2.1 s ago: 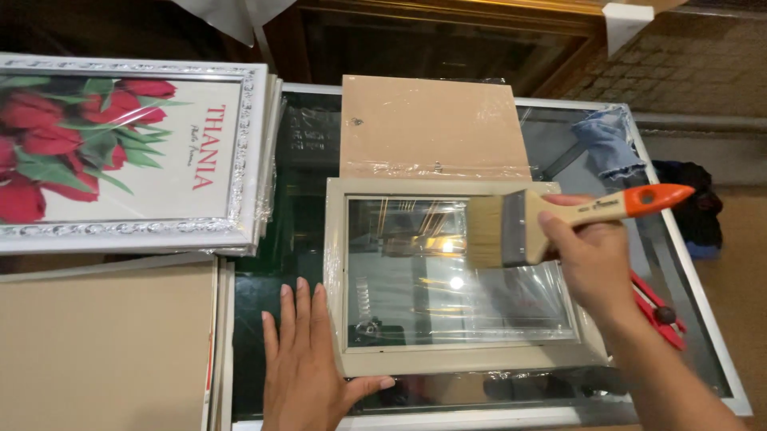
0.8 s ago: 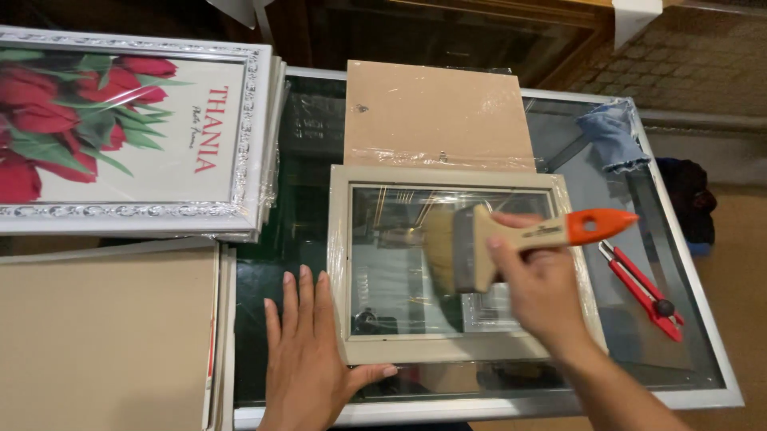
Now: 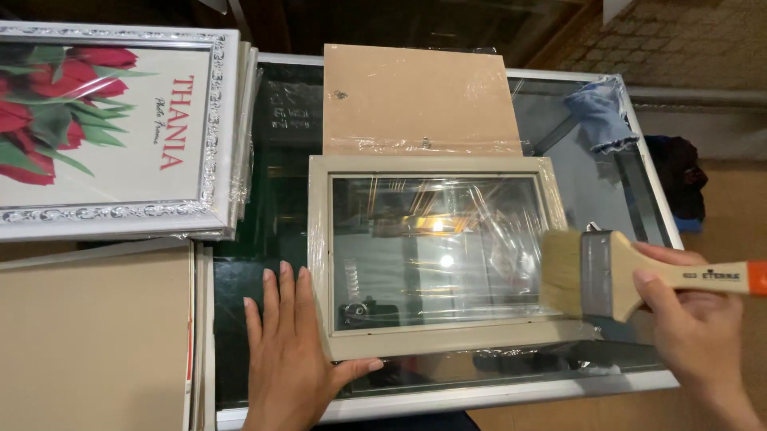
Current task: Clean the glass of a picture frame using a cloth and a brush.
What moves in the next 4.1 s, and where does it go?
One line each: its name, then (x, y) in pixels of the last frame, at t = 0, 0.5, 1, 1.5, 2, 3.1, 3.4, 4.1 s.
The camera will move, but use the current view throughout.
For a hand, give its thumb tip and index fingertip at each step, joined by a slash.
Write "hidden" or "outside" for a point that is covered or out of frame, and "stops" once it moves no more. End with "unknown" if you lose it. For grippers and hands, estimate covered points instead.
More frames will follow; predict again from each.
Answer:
wide paintbrush with orange-tipped wooden handle: (653, 277) (404, 257) (366, 279) (448, 239) (436, 211) (522, 200) (607, 336) (682, 299)
right hand: (646, 271)/(640, 252) (400, 258)/(388, 236) (381, 304)/(356, 286) (453, 251)/(432, 240) (442, 204)/(418, 199) (523, 220)/(514, 194) (606, 353)/(569, 328) (680, 296)/(668, 253)

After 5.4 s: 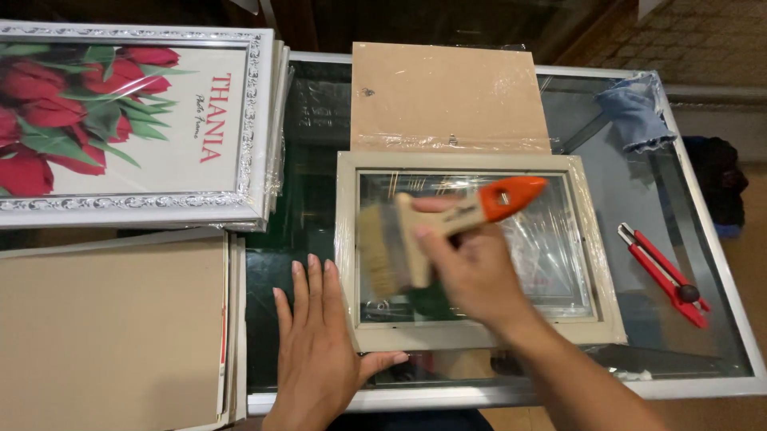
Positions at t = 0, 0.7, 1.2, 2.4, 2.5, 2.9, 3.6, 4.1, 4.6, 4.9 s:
wide paintbrush with orange-tipped wooden handle: (434, 227) (372, 208) (566, 179) (659, 247) (575, 234) (531, 219) (523, 164) (592, 250) (583, 244) (567, 178)
left hand: (406, 356)/(327, 265) (405, 357)/(325, 268) (408, 357)/(328, 266) (403, 354)/(326, 264) (403, 354)/(325, 263) (402, 356)/(327, 264) (401, 357)/(325, 266) (571, 341)/(545, 196) (590, 271)/(575, 250) (578, 204)/(555, 191)
right hand: (420, 232)/(412, 207) (358, 210)/(351, 203) (547, 154)/(545, 197) (637, 249)/(634, 253) (547, 233)/(549, 210) (526, 220)/(515, 205) (517, 159)/(505, 150) (595, 264)/(585, 244) (553, 333)/(609, 262) (543, 338)/(621, 267)

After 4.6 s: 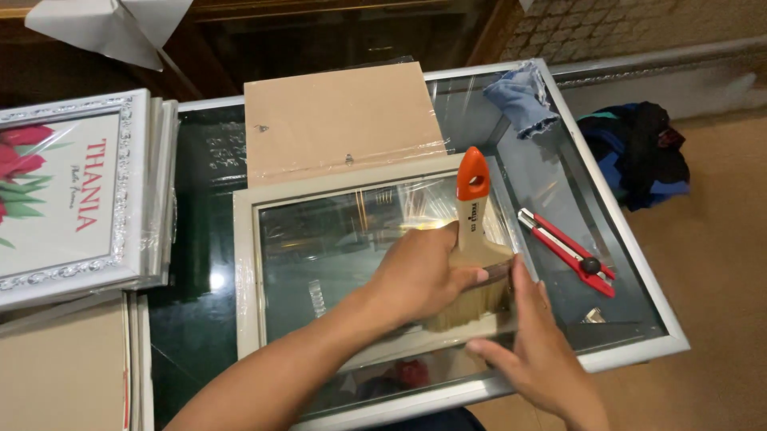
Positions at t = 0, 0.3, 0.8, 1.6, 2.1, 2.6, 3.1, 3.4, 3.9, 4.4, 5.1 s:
wide paintbrush with orange-tipped wooden handle: (475, 248) (458, 184) (440, 210) (392, 237) (357, 165) (326, 150) (289, 210) (308, 215) (299, 250) (292, 368) (539, 172)
left hand: (481, 275)/(471, 255) (470, 208)/(452, 198) (454, 246)/(437, 232) (408, 273)/(386, 260) (378, 186)/(351, 191) (337, 170)/(314, 170) (306, 234)/(297, 210) (309, 211)/(314, 199) (311, 372)/(198, 299) (307, 384)/(227, 321) (311, 384)/(248, 322)
right hand: (469, 341)/(519, 260) (463, 347)/(525, 264) (466, 346)/(528, 264) (465, 346)/(528, 263) (467, 348)/(526, 265) (469, 347)/(529, 264) (472, 350)/(533, 264) (475, 342)/(522, 265) (338, 269)/(285, 233) (334, 364)/(284, 348) (554, 160)/(547, 157)

